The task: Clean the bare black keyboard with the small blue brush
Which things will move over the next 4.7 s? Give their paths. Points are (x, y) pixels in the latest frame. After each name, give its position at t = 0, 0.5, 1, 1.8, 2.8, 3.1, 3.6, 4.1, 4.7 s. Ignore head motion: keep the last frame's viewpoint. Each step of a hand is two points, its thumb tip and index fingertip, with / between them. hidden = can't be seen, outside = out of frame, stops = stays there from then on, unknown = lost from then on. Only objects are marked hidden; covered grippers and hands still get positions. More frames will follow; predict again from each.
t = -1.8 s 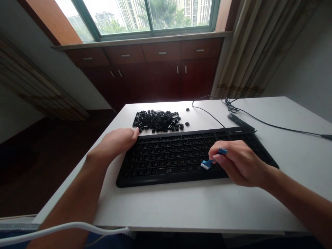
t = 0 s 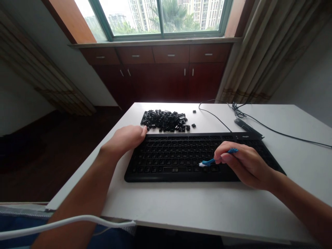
small blue brush with white bristles: (217, 159) (214, 160) (224, 154) (217, 162) (223, 166) (222, 163) (229, 168) (217, 168) (218, 154)
right hand: (223, 159)/(218, 162) (220, 161)/(215, 163) (226, 153)/(222, 157) (217, 163)/(216, 168) (222, 155)/(221, 166) (220, 155)/(222, 167) (222, 158)/(225, 171) (215, 162)/(213, 170) (222, 153)/(217, 158)

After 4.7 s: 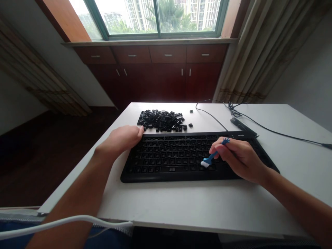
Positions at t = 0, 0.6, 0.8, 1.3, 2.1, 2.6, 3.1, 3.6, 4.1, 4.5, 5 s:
small blue brush with white bristles: (215, 154) (210, 159) (210, 159) (211, 161) (210, 164) (213, 160) (213, 159) (219, 155) (207, 153) (198, 170) (205, 182)
right hand: (219, 152)/(214, 157) (214, 156)/(208, 161) (213, 158)/(207, 160) (213, 164)/(203, 163) (212, 168)/(200, 164) (214, 162)/(205, 161) (212, 162)/(205, 162) (215, 155)/(208, 158) (213, 158)/(206, 157) (206, 177)/(196, 174) (205, 183)/(206, 192)

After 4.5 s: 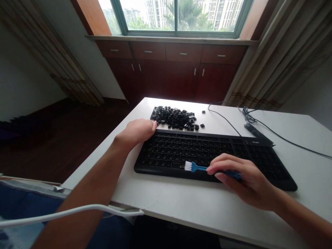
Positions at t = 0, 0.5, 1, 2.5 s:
small blue brush with white bristles: (212, 170) (218, 183) (221, 167) (216, 142)
right hand: (219, 178)/(210, 173) (218, 184)/(220, 192) (224, 166)/(223, 172) (226, 151)/(222, 148)

